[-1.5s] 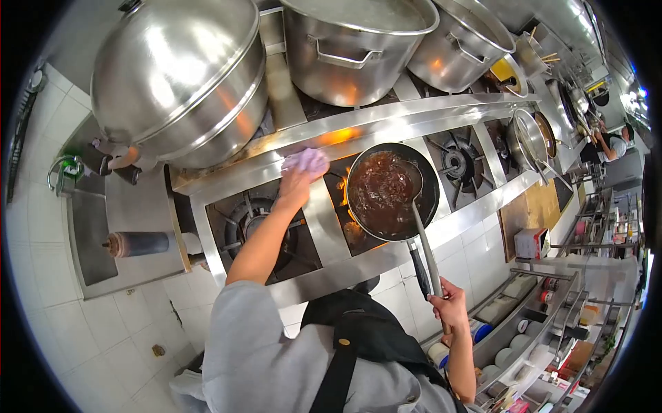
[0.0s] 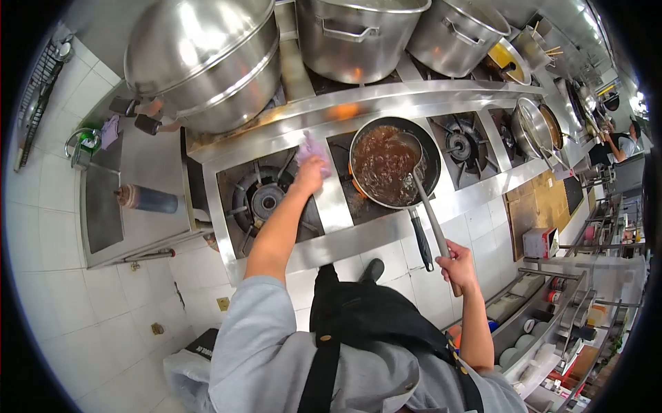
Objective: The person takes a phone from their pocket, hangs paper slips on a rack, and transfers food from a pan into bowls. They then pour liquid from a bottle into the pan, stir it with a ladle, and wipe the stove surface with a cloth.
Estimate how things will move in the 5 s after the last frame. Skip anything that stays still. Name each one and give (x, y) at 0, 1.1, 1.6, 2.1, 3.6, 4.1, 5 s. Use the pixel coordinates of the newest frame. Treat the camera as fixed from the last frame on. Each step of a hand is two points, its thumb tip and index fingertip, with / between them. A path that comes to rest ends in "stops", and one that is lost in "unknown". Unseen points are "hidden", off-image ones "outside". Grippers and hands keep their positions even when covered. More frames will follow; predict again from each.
purple cleaning cloth: (312, 157) (360, 222) (362, 217) (319, 158) (284, 257) (387, 228) (311, 135)
long metal ladle: (431, 217) (436, 216) (437, 218) (436, 205) (453, 206) (427, 230) (444, 210)
left hand: (318, 169)/(323, 162) (373, 228)/(372, 213) (361, 221)/(361, 210) (328, 175)/(330, 160) (293, 263)/(276, 253) (395, 237)/(399, 224) (322, 146)/(323, 131)
right hand: (438, 258)/(437, 240) (451, 261)/(451, 239) (452, 266)/(452, 245) (457, 263)/(461, 240) (463, 246)/(466, 225) (436, 267)/(435, 260) (457, 265)/(461, 241)

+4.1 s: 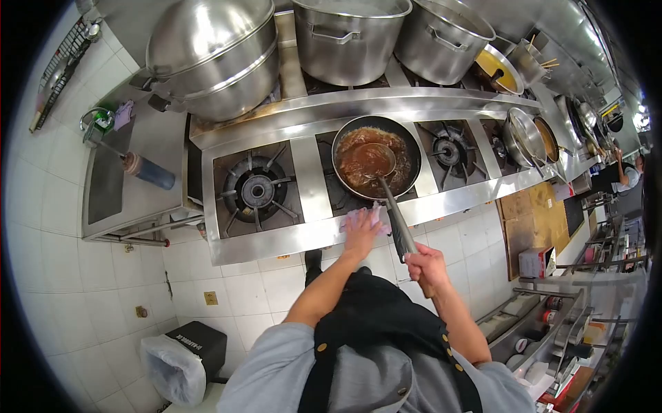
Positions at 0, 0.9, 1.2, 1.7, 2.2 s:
purple cleaning cloth: (366, 221) (301, 131) (313, 177) (298, 244) (204, 267)
long metal ladle: (397, 215) (419, 200) (413, 207) (405, 224) (366, 204)
left hand: (374, 231)/(378, 218) (311, 141)/(313, 129) (317, 192)/(324, 175) (296, 258)/(304, 244) (202, 273)/(198, 263)
right hand: (406, 253)/(406, 247) (431, 256)/(436, 231) (425, 260)/(430, 236) (409, 258)/(410, 242) (367, 252)/(375, 229)

